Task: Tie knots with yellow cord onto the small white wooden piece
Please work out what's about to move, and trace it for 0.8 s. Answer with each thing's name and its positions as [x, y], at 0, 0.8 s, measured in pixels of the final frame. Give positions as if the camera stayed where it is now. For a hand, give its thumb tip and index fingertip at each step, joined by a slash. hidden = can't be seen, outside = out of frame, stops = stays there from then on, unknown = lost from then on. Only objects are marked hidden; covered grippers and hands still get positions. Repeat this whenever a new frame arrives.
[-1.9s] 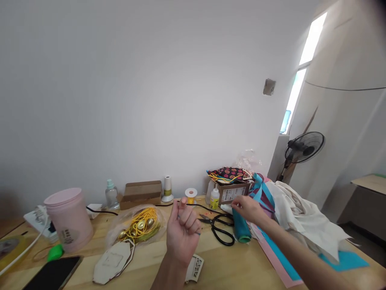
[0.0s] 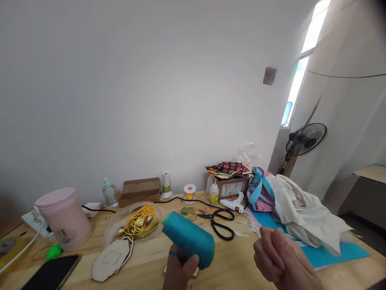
teal thread cone: [189, 238] [199, 250]
left hand: [196, 253]/[187, 245] [210, 270]/[199, 246]
right hand: [266, 228]/[272, 265] [219, 245]/[213, 247]

